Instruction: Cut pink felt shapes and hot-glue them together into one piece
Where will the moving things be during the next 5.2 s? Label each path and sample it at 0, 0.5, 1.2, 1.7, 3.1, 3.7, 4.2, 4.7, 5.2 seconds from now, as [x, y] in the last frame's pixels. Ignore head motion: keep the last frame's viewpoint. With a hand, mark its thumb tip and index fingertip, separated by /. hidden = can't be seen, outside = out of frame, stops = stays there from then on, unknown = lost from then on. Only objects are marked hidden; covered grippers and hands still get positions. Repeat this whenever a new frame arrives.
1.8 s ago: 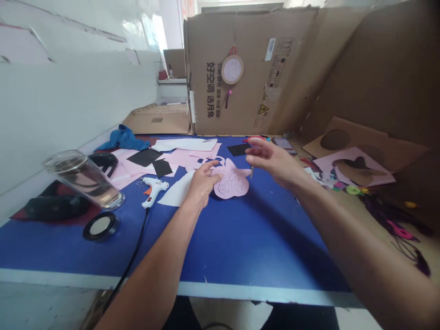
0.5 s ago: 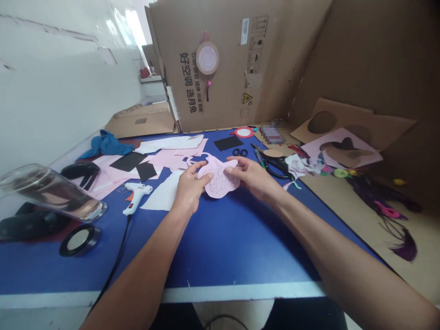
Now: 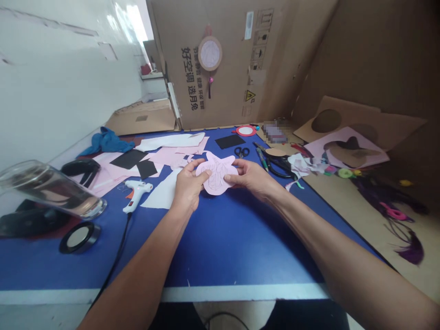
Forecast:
pink flower-shaped cutout with drawn pattern: [217, 174] [214, 172] [214, 170] [220, 174] [229, 186] [226, 181] [228, 182] [226, 178] [223, 173]
left hand: [212, 170]/[205, 160] [210, 168]/[202, 159] [210, 168]/[201, 158] [216, 171]/[208, 160] [226, 182]/[222, 167] [214, 169]/[214, 164] [224, 176]/[218, 165] [224, 180]/[220, 165] [221, 174]/[217, 166]
right hand: [222, 179]/[221, 165] [226, 183]/[222, 163] [226, 174]/[225, 157] [226, 168]/[230, 152] [229, 169]/[229, 154] [226, 174]/[228, 155] [227, 175]/[229, 155] [228, 171]/[231, 154] [226, 172]/[227, 157]

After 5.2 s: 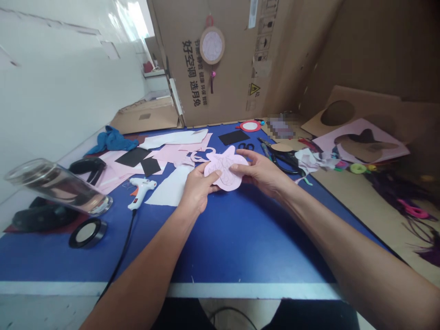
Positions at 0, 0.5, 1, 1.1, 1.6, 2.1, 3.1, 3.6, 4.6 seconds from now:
pink flower-shaped cutout with drawn pattern: [226, 170] [223, 165] [223, 164] [223, 164] [225, 167] [224, 180] [222, 174] [225, 173] [225, 177]
left hand: [224, 170]/[220, 163] [222, 173]/[220, 162] [223, 176]/[220, 163] [223, 175]/[220, 163] [218, 171]/[214, 163] [211, 176]/[203, 163] [210, 173]/[203, 163] [223, 180]/[224, 171] [221, 179]/[226, 174]
right hand: [229, 168]/[231, 153] [229, 171]/[229, 160] [229, 170]/[229, 161] [229, 169]/[229, 161] [231, 169]/[230, 159] [231, 179]/[228, 162] [227, 180]/[228, 157] [230, 180]/[230, 158] [230, 183]/[228, 161]

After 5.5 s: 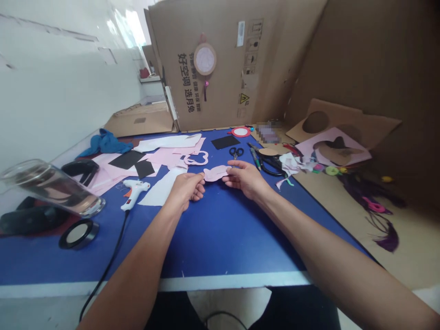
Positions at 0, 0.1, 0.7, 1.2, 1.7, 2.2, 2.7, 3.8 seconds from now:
pink flower-shaped cutout with drawn pattern: [216, 173] [218, 170] [205, 171] [206, 171] [208, 169] [205, 171] [205, 170] [213, 173]
left hand: [205, 174]/[204, 182] [207, 172]/[209, 185] [204, 172]/[204, 161] [207, 171]/[207, 163] [206, 171]/[205, 168] [203, 171]/[201, 170] [202, 170]/[201, 168] [214, 176]/[211, 175]
right hand: [226, 171]/[228, 163] [228, 169]/[229, 161] [218, 172]/[222, 161] [213, 177]/[219, 177] [212, 175]/[219, 176] [210, 185]/[214, 179] [212, 184]/[214, 179] [215, 173]/[216, 170]

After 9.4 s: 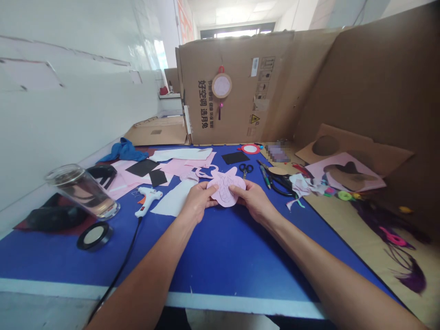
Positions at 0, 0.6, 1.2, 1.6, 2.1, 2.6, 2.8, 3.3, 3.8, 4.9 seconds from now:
pink flower-shaped cutout with drawn pattern: [226, 187] [226, 188] [225, 191] [225, 192] [225, 192] [226, 192] [225, 192] [222, 186] [172, 166] [197, 173]
pink hollow flower-shaped outline: [207, 171] [207, 171] [207, 171] [207, 171] [207, 171] [207, 171] [207, 171] [207, 171] [204, 174] [241, 172]
left hand: [220, 185]/[218, 187] [220, 183]/[216, 186] [222, 185]/[218, 188] [222, 184]/[217, 189] [222, 185]/[220, 188] [220, 186]/[221, 186] [220, 187]/[222, 187] [213, 181]/[211, 180] [169, 168]/[167, 167] [194, 172]/[191, 172]
right hand: [228, 187]/[228, 183] [227, 187]/[228, 184] [228, 186]/[232, 186] [228, 186]/[233, 187] [229, 186]/[233, 187] [230, 185]/[234, 186] [230, 185]/[234, 186] [240, 176]/[242, 181] [208, 181]/[206, 173] [250, 168]/[248, 169]

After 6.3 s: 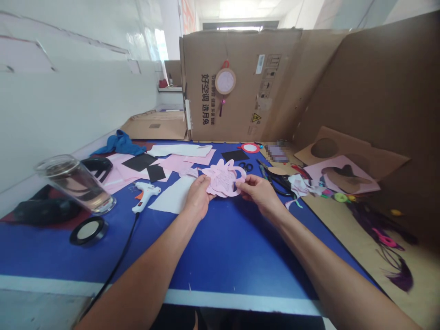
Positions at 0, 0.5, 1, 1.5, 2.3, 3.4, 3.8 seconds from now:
pink flower-shaped cutout with drawn pattern: [219, 180] [222, 182] [223, 181] [225, 182] [226, 181] [231, 185] [229, 184]
pink hollow flower-shaped outline: [230, 177] [232, 179] [248, 171] [253, 173] [231, 181] [234, 185] [234, 183]
left hand: [213, 176]/[213, 176] [217, 178]/[217, 178] [216, 177]/[214, 180] [217, 177]/[216, 180] [222, 182]/[221, 179] stops
right hand: [233, 183]/[241, 185] [233, 182]/[238, 184] [253, 167]/[254, 172] [255, 168]/[255, 170] [225, 194]/[225, 196] [249, 174]/[250, 178] [248, 174]/[250, 177]

